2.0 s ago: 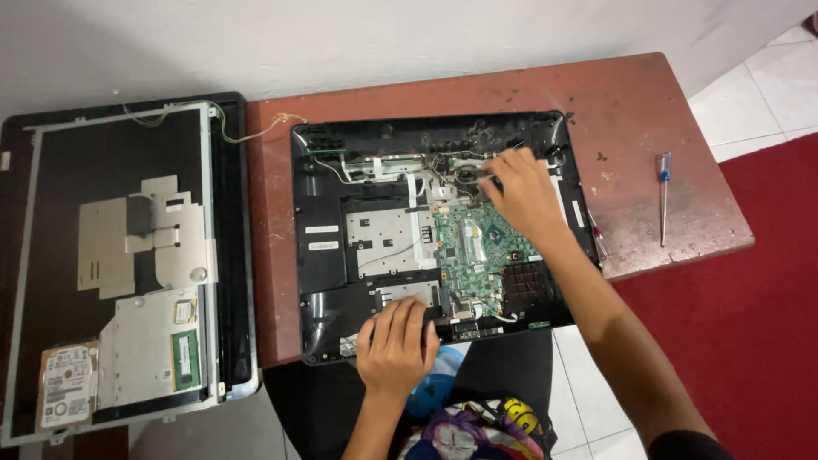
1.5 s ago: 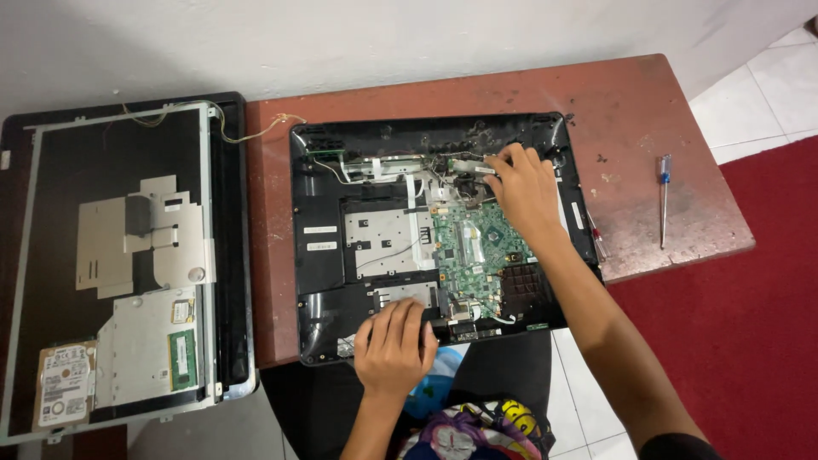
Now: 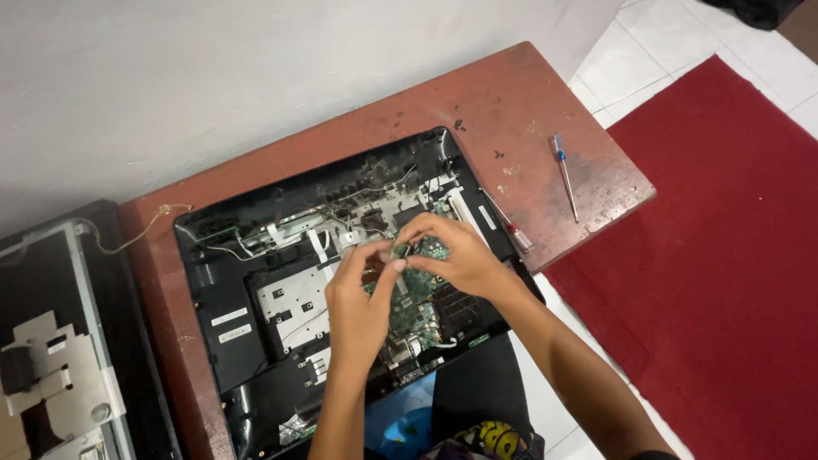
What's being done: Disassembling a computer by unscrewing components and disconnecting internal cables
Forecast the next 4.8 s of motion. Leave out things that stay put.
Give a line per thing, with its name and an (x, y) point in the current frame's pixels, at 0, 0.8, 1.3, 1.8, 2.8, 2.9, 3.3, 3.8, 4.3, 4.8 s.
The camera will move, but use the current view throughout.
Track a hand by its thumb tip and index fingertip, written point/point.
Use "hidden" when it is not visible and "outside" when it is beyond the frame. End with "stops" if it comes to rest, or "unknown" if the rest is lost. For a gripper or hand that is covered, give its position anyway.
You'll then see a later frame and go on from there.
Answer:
narrow green circuit board: (400, 252) (378, 250) (381, 251) (380, 247) (335, 250) (337, 259) (317, 400) outside outside outside
left hand: (400, 262)/(390, 246) (375, 256)/(374, 249) (375, 254)/(375, 240) (373, 256)/(372, 245) (342, 267)/(316, 235) (337, 281)/(308, 252) (314, 427)/(296, 421) outside outside outside
right hand: (399, 263)/(399, 238) (388, 250)/(383, 249) (388, 255)/(385, 258) (388, 251)/(387, 257) (392, 239)/(385, 238) (393, 242)/(385, 240) (352, 361)/(328, 333) outside outside outside

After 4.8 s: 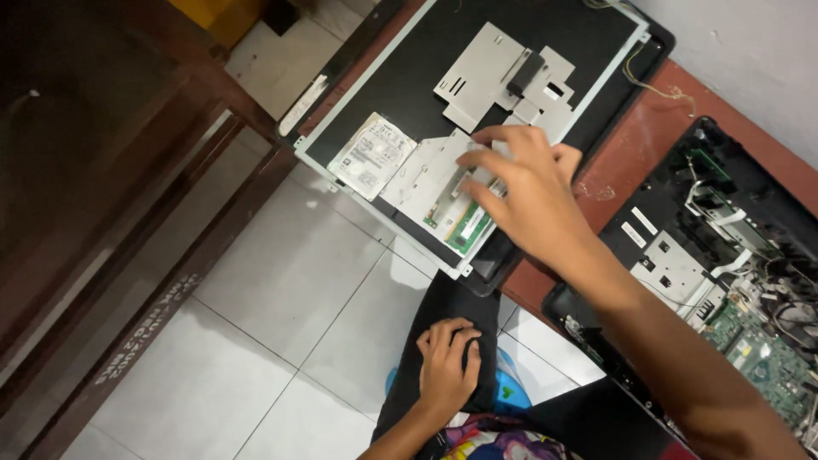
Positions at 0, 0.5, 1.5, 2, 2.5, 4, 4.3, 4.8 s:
narrow green circuit board: (447, 195) (436, 215) (450, 178) stops
black computer chassis with motherboard: (731, 313) (731, 313) (731, 313) (731, 313) (721, 320) (699, 309) stops
left hand: (475, 347)/(478, 336) (472, 341)/(475, 331) (470, 335)/(468, 328) (504, 339)/(475, 327) (591, 373)/(572, 318) (573, 364)/(555, 312) stops
right hand: (461, 191)/(457, 176) (438, 219)/(433, 217) (692, 431)/(701, 420) (713, 453)/(710, 433) outside outside outside outside

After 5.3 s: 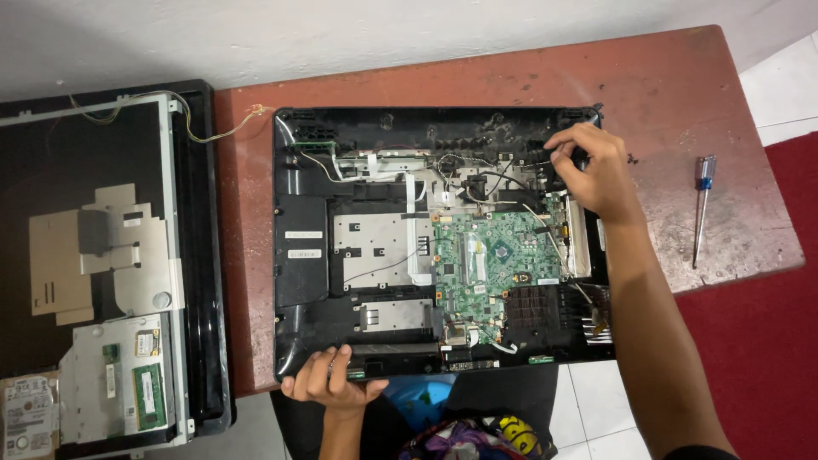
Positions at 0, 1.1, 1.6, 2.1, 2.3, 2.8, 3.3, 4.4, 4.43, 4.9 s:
black computer chassis with motherboard: (441, 244) (456, 243) (458, 239) (459, 237) (458, 236) (456, 238) (455, 238) (448, 240) stops
small black antenna strip with wire: hidden (380, 142) (357, 143) (355, 142) (354, 141) (354, 144) (349, 136) (413, 102) (414, 101) (435, 117)
left hand: (384, 385)/(343, 351) (395, 387)/(356, 355) (398, 384)/(360, 352) (401, 384)/(362, 349) (399, 383)/(361, 349) (398, 384)/(360, 351) (399, 383)/(358, 350) (390, 380)/(355, 349) stops
right hand: (555, 153)/(545, 151) (370, 158)/(364, 135) (349, 150)/(347, 140) (354, 147)/(354, 139) (351, 147)/(352, 139) (350, 152)/(349, 139) (351, 144)/(353, 133) (417, 117)/(411, 99) (419, 116)/(412, 98) (436, 133)/(434, 112)

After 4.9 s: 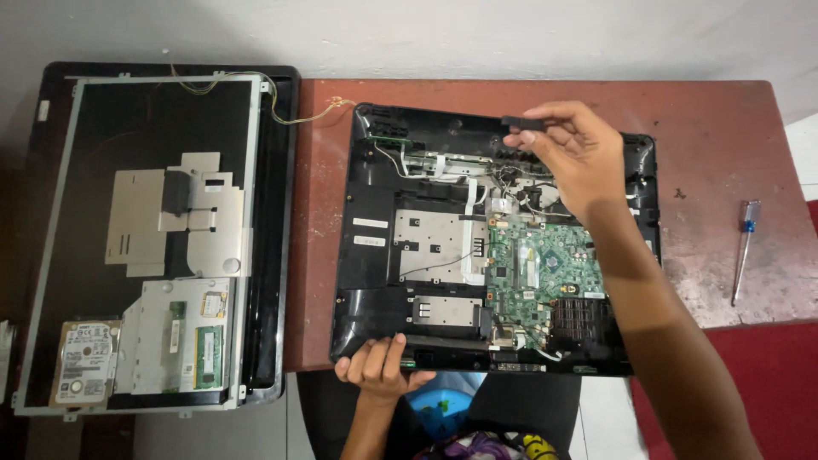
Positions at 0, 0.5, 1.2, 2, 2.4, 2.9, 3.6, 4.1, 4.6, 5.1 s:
small black antenna strip with wire: (523, 124) (575, 115) (592, 120) (505, 229) (495, 236) (486, 233) stops
thick black cable: hidden (549, 188) (549, 188) (549, 188) (549, 188) (549, 188) (549, 188) (561, 190) (572, 187) (569, 189)
right hand: (524, 138)/(527, 118) (577, 129)/(582, 114) (600, 134)/(599, 116) (517, 236)/(515, 219) (521, 244)/(515, 227) (614, 281)/(624, 259) (608, 242)/(610, 231) (591, 215)/(595, 216) (600, 209)/(603, 209) (597, 209)/(597, 208)

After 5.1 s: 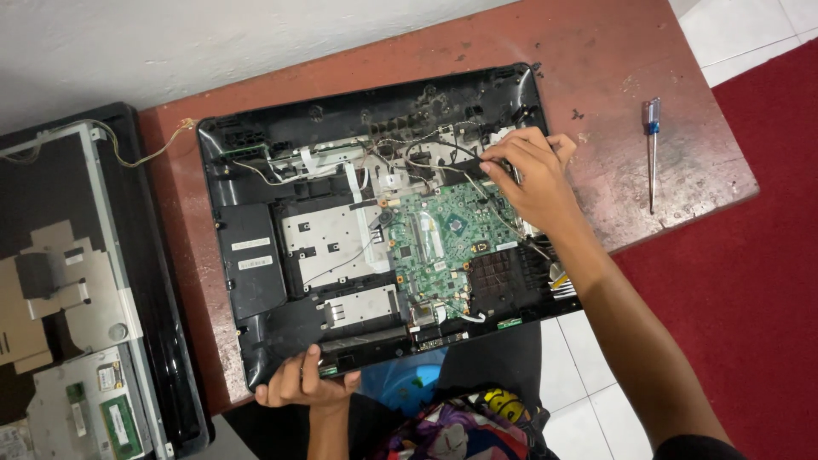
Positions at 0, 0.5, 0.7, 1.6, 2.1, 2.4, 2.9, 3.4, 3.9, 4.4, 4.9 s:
right hand: (482, 163)/(483, 161) (491, 175)/(478, 165) (503, 187)/(482, 172) (512, 151)/(502, 142) (502, 152)/(497, 152) (494, 160)/(493, 156) (492, 160)/(493, 146) (493, 155)/(490, 144) (490, 155)/(488, 132) (492, 154)/(488, 129) (491, 155)/(493, 123)

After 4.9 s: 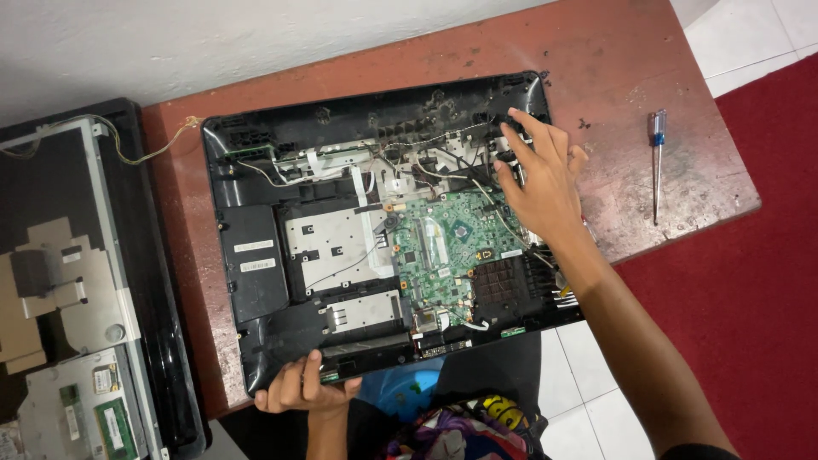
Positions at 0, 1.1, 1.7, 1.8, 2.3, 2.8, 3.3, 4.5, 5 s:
right hand: (498, 162)/(501, 130) (493, 167)/(499, 132) (493, 168)/(496, 136) (494, 168)/(493, 127) (496, 169)/(482, 160) (498, 178)/(493, 174) (493, 172)/(490, 154) (496, 164)/(484, 159) (494, 165)/(482, 159)

